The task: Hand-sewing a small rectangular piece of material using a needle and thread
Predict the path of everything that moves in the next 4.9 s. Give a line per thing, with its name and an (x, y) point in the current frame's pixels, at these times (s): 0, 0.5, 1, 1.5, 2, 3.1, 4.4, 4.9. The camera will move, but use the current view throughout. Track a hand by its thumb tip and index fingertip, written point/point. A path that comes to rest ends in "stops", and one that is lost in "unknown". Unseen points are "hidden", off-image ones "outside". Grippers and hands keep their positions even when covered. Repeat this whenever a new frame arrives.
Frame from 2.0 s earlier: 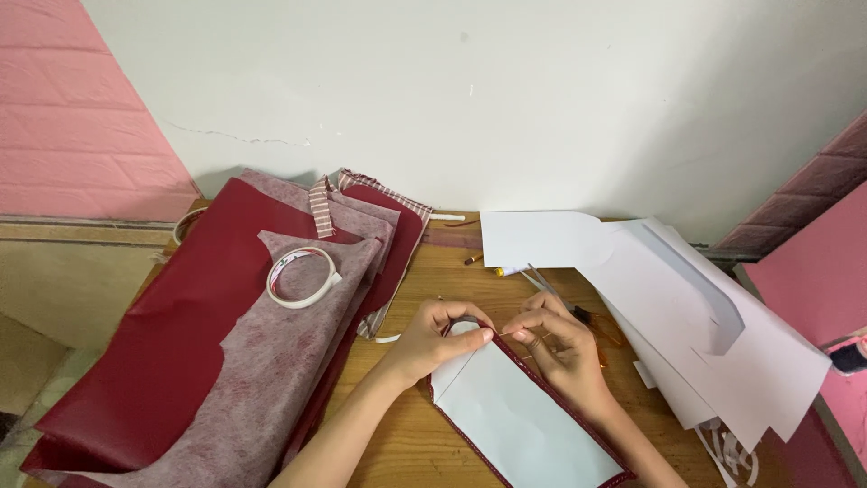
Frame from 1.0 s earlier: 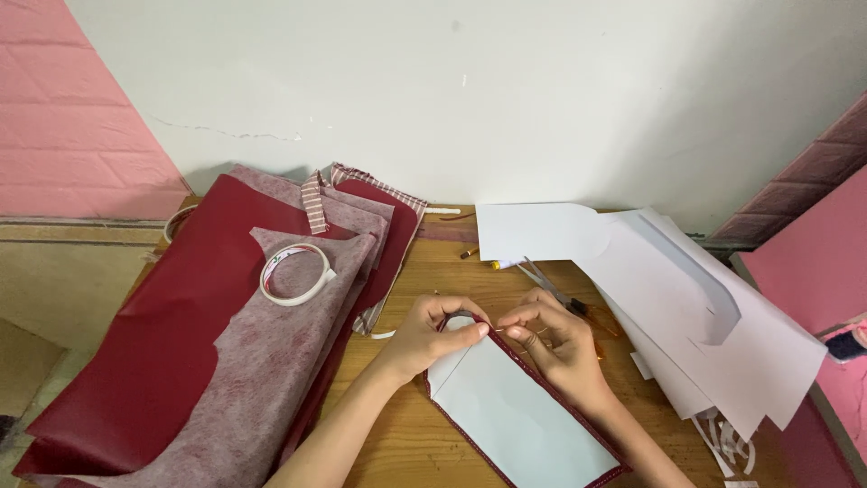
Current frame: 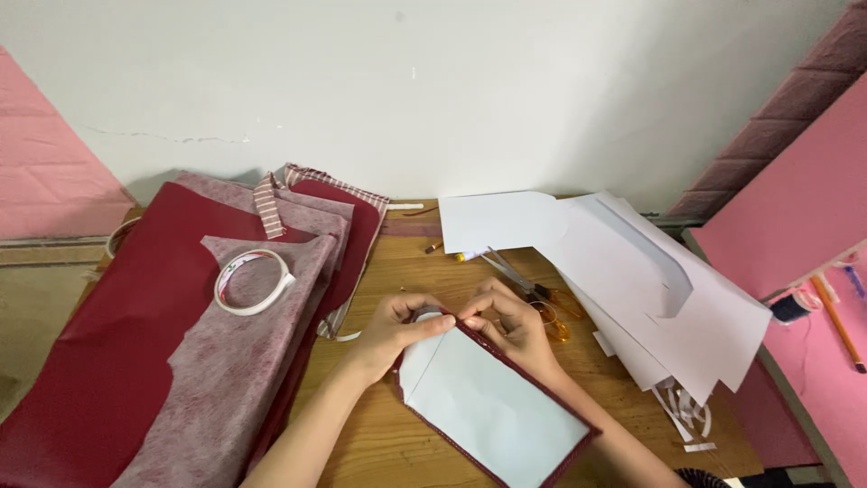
white rectangular panel with maroon edging: (490, 400) (489, 405) (484, 401) (461, 413) (470, 405) (490, 360) (456, 307) (460, 320)
sewing needle with white thread: (461, 320) (464, 322) (462, 321) (462, 336) (459, 322) (459, 308) (492, 257) (438, 281)
left hand: (454, 324)/(452, 319) (457, 328)/(455, 321) (455, 325)/(449, 322) (457, 337)/(454, 333) (452, 328)/(446, 326) (455, 313)/(451, 309) (412, 270)/(404, 260) (431, 283)/(425, 273)
right hand: (462, 319)/(460, 317) (466, 317)/(466, 319) (464, 321)/(463, 318) (459, 337)/(465, 323) (466, 324)/(465, 316) (463, 311)/(460, 301) (502, 255)/(498, 253) (444, 293)/(441, 287)

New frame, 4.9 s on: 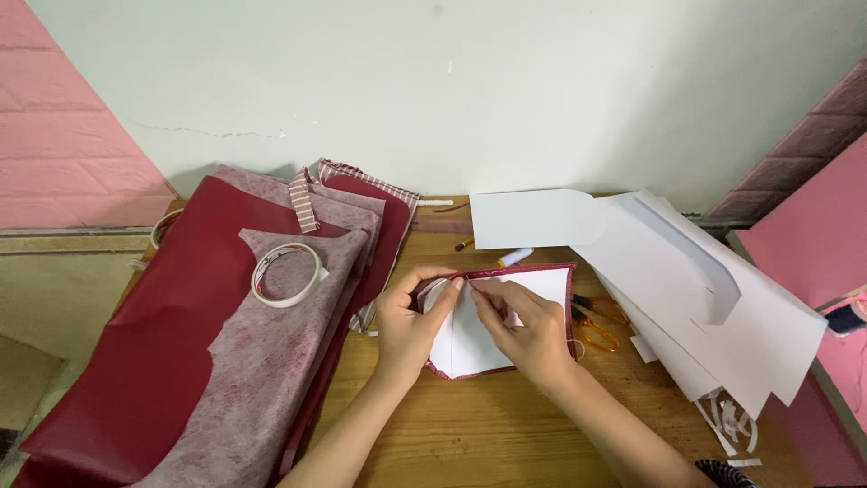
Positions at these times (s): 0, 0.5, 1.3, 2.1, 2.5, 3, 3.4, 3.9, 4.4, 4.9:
white rectangular panel with maroon edging: (490, 323) (499, 308) (495, 303) (463, 288) (517, 383) (529, 373) (480, 338) (510, 377) (515, 388) (504, 404)
sewing needle with white thread: (469, 282) (472, 284) (469, 290) (479, 297) (484, 301) (609, 244) (765, 285) (509, 266) (481, 304) (485, 319)
left hand: (461, 283)/(455, 274) (463, 295)/(462, 285) (460, 288)/(457, 280) (382, 251)/(380, 243) (476, 306)/(476, 297) (471, 302)/(474, 293) (424, 267)/(429, 265) (465, 299)/(469, 291) (472, 308)/(476, 305) (478, 323)/(482, 320)
right hand: (475, 295)/(472, 288) (481, 299)/(476, 293) (476, 295)/(477, 311) (618, 219)/(594, 215) (484, 296)/(478, 307) (645, 237)/(632, 245) (801, 297)/(804, 296) (517, 274)/(518, 272) (487, 307)/(490, 302) (486, 314)/(488, 317)

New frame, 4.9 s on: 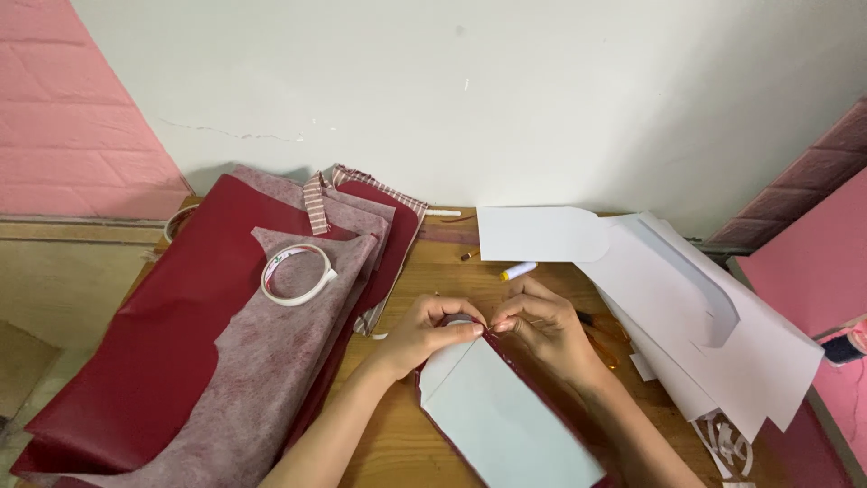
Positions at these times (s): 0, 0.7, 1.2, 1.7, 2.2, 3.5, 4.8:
white rectangular panel with maroon edging: (505, 413) (517, 405) (524, 411) (496, 301) (510, 367) (508, 326) (522, 333)
sewing needle with white thread: (489, 328) (484, 319) (491, 322) (488, 319) (486, 316) (469, 288) (478, 297)
left hand: (483, 332)/(487, 329) (480, 328)/(479, 322) (483, 328)/(479, 325) (436, 271)/(432, 271) (483, 315)/(477, 312) (460, 290)/(456, 278) (465, 303)/(470, 296)
right hand: (491, 324)/(492, 326) (490, 321)/(489, 319) (494, 318)/(490, 319) (639, 264)/(621, 232) (492, 317)/(488, 319) (476, 301)/(473, 294) (483, 306)/(488, 324)

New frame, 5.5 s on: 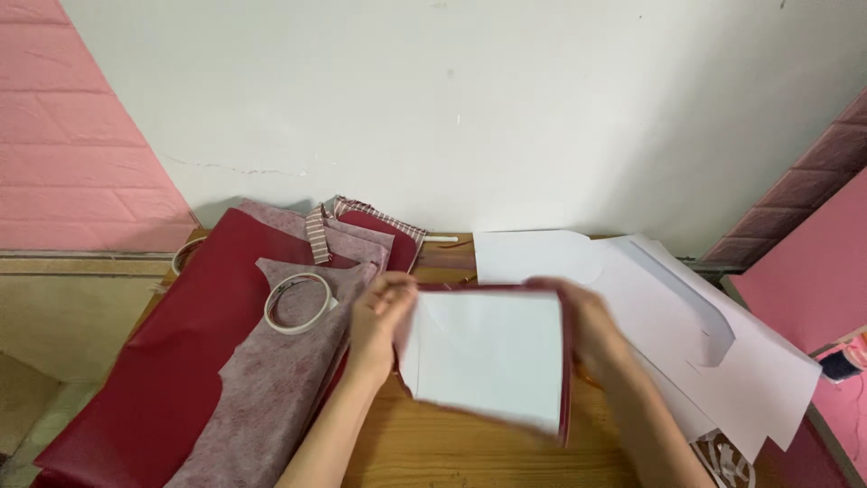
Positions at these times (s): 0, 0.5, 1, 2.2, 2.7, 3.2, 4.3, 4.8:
white rectangular panel with maroon edging: (485, 355) (505, 410) (476, 397) (500, 421) (493, 417) (500, 424) stops
sewing needle with white thread: (480, 324) (480, 328) hidden (479, 337) (479, 336) (495, 339) (482, 333) (484, 336)
left hand: (416, 287)/(413, 282) (473, 334)/(467, 332) (447, 315)/(446, 305) (476, 343)/(478, 336) (475, 334)/(473, 330) (486, 346)/(480, 339) (467, 337)/(471, 328) (470, 340)/(474, 333)
right hand: (551, 278)/(530, 288) (494, 318)/(488, 327) unknown

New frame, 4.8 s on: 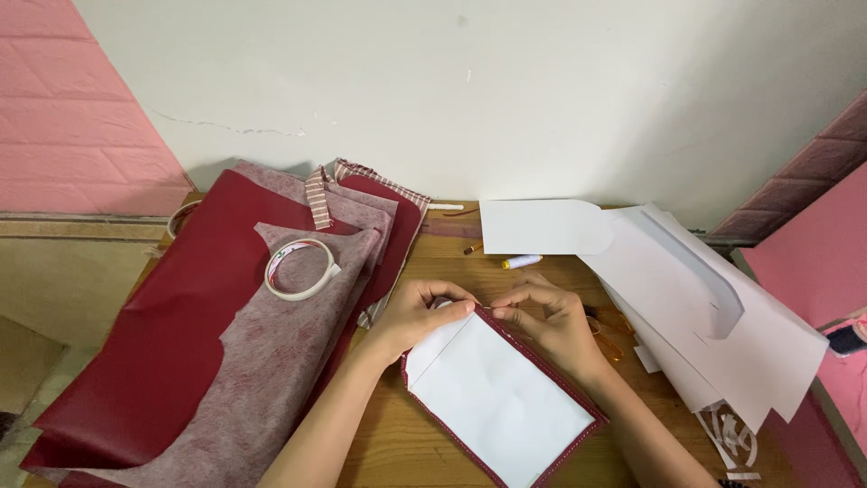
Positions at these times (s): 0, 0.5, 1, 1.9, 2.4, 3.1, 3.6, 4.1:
white rectangular panel with maroon edging: (499, 397) (501, 399) (503, 403) (526, 403) (508, 363) (496, 336) (488, 324) (517, 336)
sewing needle with white thread: (486, 308) (487, 311) (490, 317) (497, 313) (544, 255) (540, 268) (785, 272) (480, 294)
left hand: (473, 311)/(477, 304) (474, 314)/(478, 306) (478, 318)/(482, 312) (487, 318)/(489, 307) (467, 289)/(464, 274) (464, 283)/(461, 275) (438, 277)/(439, 274) (475, 289)/(471, 276)
right hand: (493, 314)/(496, 308) (493, 315)/(495, 310) (494, 319)/(495, 315) (499, 314)/(499, 312) (546, 266)/(540, 261) (552, 264)/(547, 269) (834, 275)/(827, 271) (481, 306)/(479, 300)

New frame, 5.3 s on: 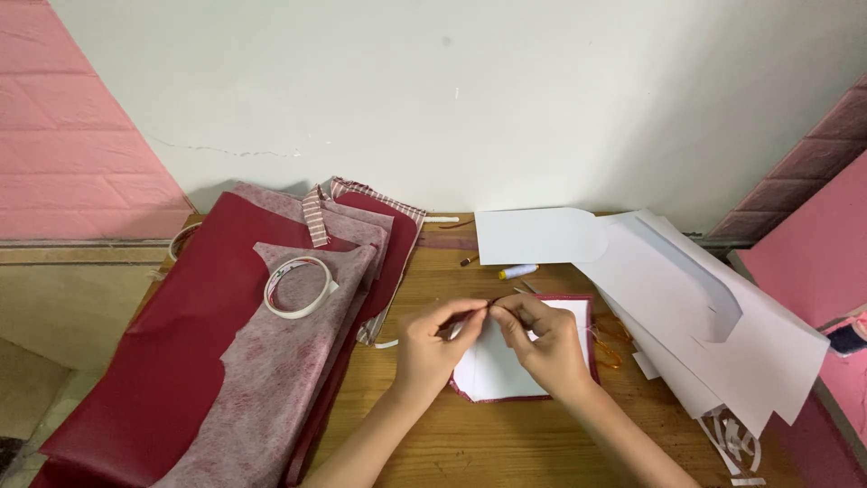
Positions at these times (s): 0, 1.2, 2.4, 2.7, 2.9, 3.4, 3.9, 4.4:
white rectangular panel with maroon edging: (520, 350) (468, 315) (512, 409) (501, 393) (486, 378) (492, 379) (502, 406) (511, 410)
sewing needle with white thread: (490, 306) hidden (488, 315) (619, 252) (746, 281) (715, 266) (489, 319) (491, 323)
left hand: (482, 313)/(485, 303) (408, 266)/(403, 256) (487, 321)/(486, 315) (463, 310)/(461, 308) (444, 299)/(444, 295) (453, 303)/(452, 299) (479, 322)/(482, 314) (484, 327)/(486, 320)
right hand: (494, 312)/(492, 319) (610, 256)/(572, 246) (497, 308)/(489, 312) (650, 256)/(644, 247) (781, 280)/(789, 283) (740, 255)/(748, 248) (497, 324)/(495, 320) (497, 327)/(496, 324)

